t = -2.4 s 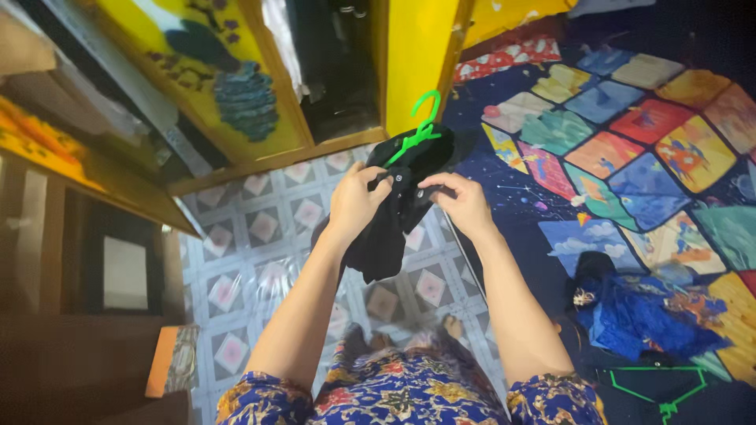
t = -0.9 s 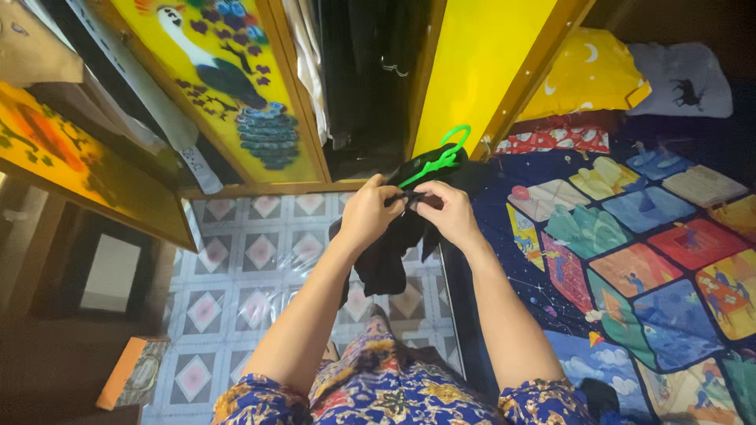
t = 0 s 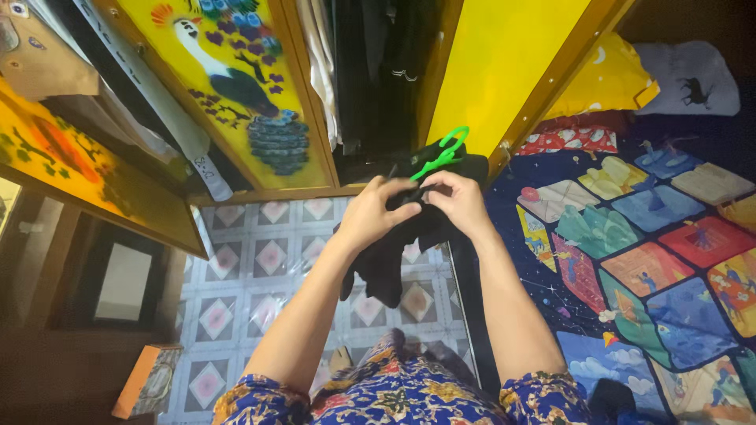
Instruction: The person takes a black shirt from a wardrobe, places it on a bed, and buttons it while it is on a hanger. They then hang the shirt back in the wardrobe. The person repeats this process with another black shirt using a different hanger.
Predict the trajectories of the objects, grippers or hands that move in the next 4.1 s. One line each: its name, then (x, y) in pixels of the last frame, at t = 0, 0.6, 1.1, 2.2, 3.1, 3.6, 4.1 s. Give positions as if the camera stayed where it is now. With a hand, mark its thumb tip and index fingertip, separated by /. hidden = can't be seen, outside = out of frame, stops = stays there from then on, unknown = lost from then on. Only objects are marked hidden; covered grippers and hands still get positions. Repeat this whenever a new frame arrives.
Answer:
green plastic hanger: (444, 155) (436, 143) (426, 141) (419, 138) (423, 136) (433, 143) (440, 149)
left hand: (418, 210)/(410, 179) (396, 186)/(391, 187) (388, 181)/(388, 191) (395, 183)/(391, 184) (397, 185)/(398, 189) (398, 187)/(400, 193) (400, 190)/(401, 194)
right hand: (429, 195)/(425, 186) (431, 168)/(431, 158) (417, 196)/(426, 178) (419, 198)/(417, 185) (419, 197)/(421, 192) (420, 200)/(426, 191) (417, 202)/(425, 195)

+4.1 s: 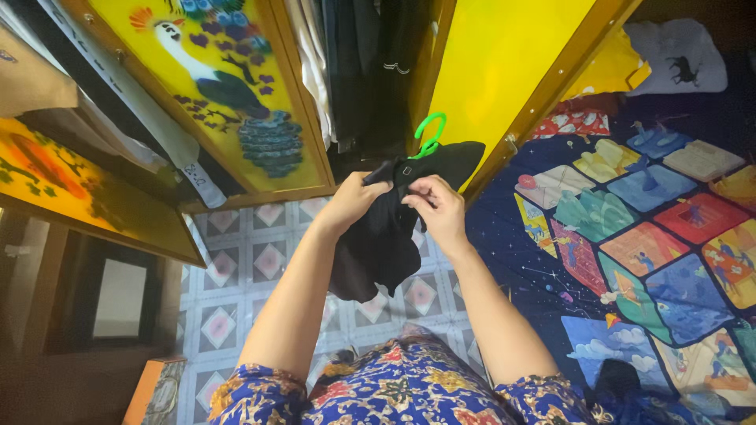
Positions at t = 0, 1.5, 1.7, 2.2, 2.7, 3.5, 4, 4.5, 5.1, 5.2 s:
black shirt: (385, 222) (385, 187) (382, 200) (377, 214) (393, 220) (382, 215) (378, 215) (385, 221) stops
green plastic hanger: (428, 143) (386, 112) (387, 116) (364, 127) (388, 142) (368, 127) (364, 127) (374, 133) stops
left hand: (389, 187)/(392, 190) (373, 166)/(378, 171) (381, 169)/(386, 164) (366, 170)/(361, 170) (389, 197)/(377, 183) (376, 183)/(372, 168) (375, 184)/(371, 170) (385, 185)/(369, 175) (389, 187)/(375, 177) (390, 186)/(377, 177)
right hand: (407, 198)/(415, 190) (395, 203)/(394, 182) (388, 201)/(387, 190) (416, 187)/(407, 180) (415, 175)/(406, 176) (411, 198)/(414, 180) (403, 213)/(412, 190) (403, 195)/(408, 195) (399, 199)/(404, 197) (399, 200)/(404, 198)

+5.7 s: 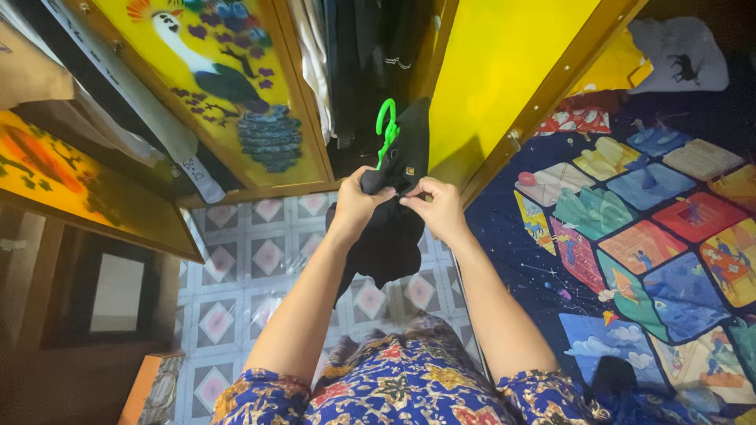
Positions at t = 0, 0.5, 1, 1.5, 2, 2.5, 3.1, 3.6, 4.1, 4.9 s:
green plastic hanger: (389, 132) (383, 131) (385, 128) (388, 122) (355, 125) (382, 124) (383, 123) (391, 128) (405, 133) (413, 141)
left hand: (394, 191)/(385, 182) (393, 190)/(384, 182) (396, 187)/(386, 179) (391, 180)/(387, 171) (381, 170)/(349, 145) (391, 189)/(375, 151) (389, 185)/(376, 152) (395, 188)/(379, 154) (400, 193)/(392, 157) (399, 199)/(396, 164)
right hand: (404, 201)/(412, 197) (403, 200)/(409, 197) (404, 197)/(409, 192) (401, 217)/(397, 199) (410, 203)/(409, 200) (421, 192)/(428, 175) (412, 211)/(405, 198) (410, 203)/(408, 194) (410, 202)/(418, 186) (410, 205)/(416, 184)

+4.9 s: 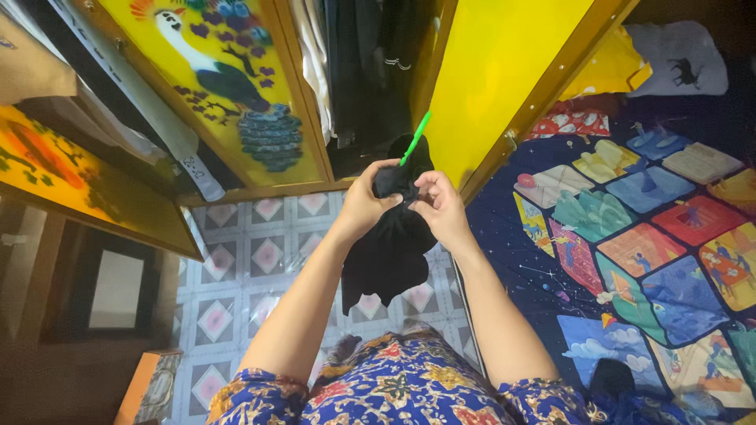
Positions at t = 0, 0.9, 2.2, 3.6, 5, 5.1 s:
black shirt: (391, 229) (365, 213) (368, 208) (371, 211) (384, 214) (391, 213)
green plastic hanger: (415, 141) (391, 146) (356, 129) (419, 148) stops
left hand: (400, 199)/(397, 164) (363, 206)/(370, 162) (308, 160)/(302, 149) (317, 193)/(314, 172) (343, 180)/(344, 160) (355, 178)/(357, 163)
right hand: (411, 205)/(417, 184) (445, 172)/(458, 138) (446, 169)/(457, 133) (437, 123)/(435, 134) stops

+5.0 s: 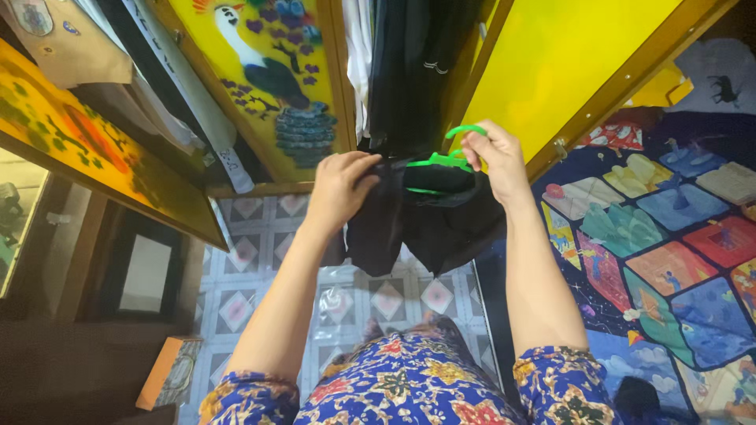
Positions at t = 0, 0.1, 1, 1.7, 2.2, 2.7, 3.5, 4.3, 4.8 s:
black shirt: (408, 216) (414, 216) (405, 203) (438, 186) (514, 153) (544, 90) (563, 9) outside outside
green plastic hanger: (444, 159) (443, 160) (411, 148) (441, 134) (515, 88) (547, 44) outside hidden hidden
left hand: (370, 180)/(373, 161) (382, 180)/(385, 165) (362, 174)/(355, 163) (395, 146)/(393, 131) (439, 94)/(450, 68) (455, 55)/(466, 25) outside outside outside
right hand: (471, 134)/(466, 144) (467, 136)/(461, 146) (472, 164)/(474, 136) (472, 162)/(474, 150) (541, 129)/(545, 122) (567, 92)/(573, 90) outside outside outside

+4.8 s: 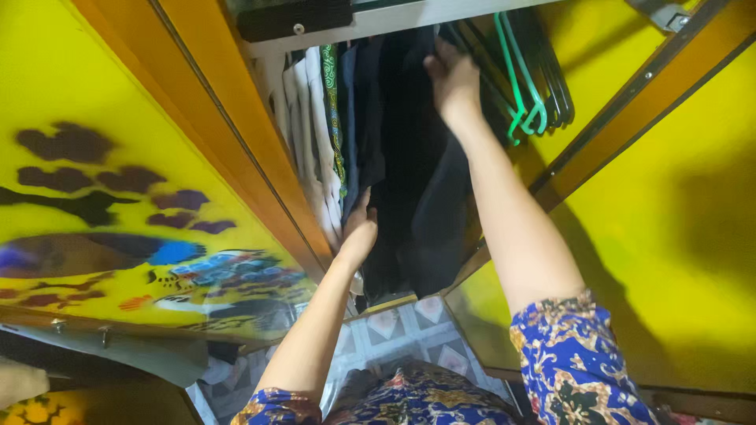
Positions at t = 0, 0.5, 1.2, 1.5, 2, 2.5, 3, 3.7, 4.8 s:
black shirt: (428, 171) (410, 182) (406, 181) (405, 186) (414, 188) (401, 189) (401, 189) (401, 189) hidden
left hand: (373, 207)/(369, 182) (382, 213)/(390, 189) (368, 226)/(380, 205) (381, 244)/(395, 224) (404, 251)/(421, 241) (385, 232)/(394, 204) (365, 269)/(378, 248) (355, 297)/(356, 278) (495, 390)/(512, 375)
right hand: (430, 58)/(438, 36) (413, 137)/(421, 100) (410, 201)/(430, 163) (399, 222)/(402, 205) (429, 234)/(435, 218) (414, 258)/(405, 253) (408, 267)/(402, 243) (444, 286)/(446, 258) outside

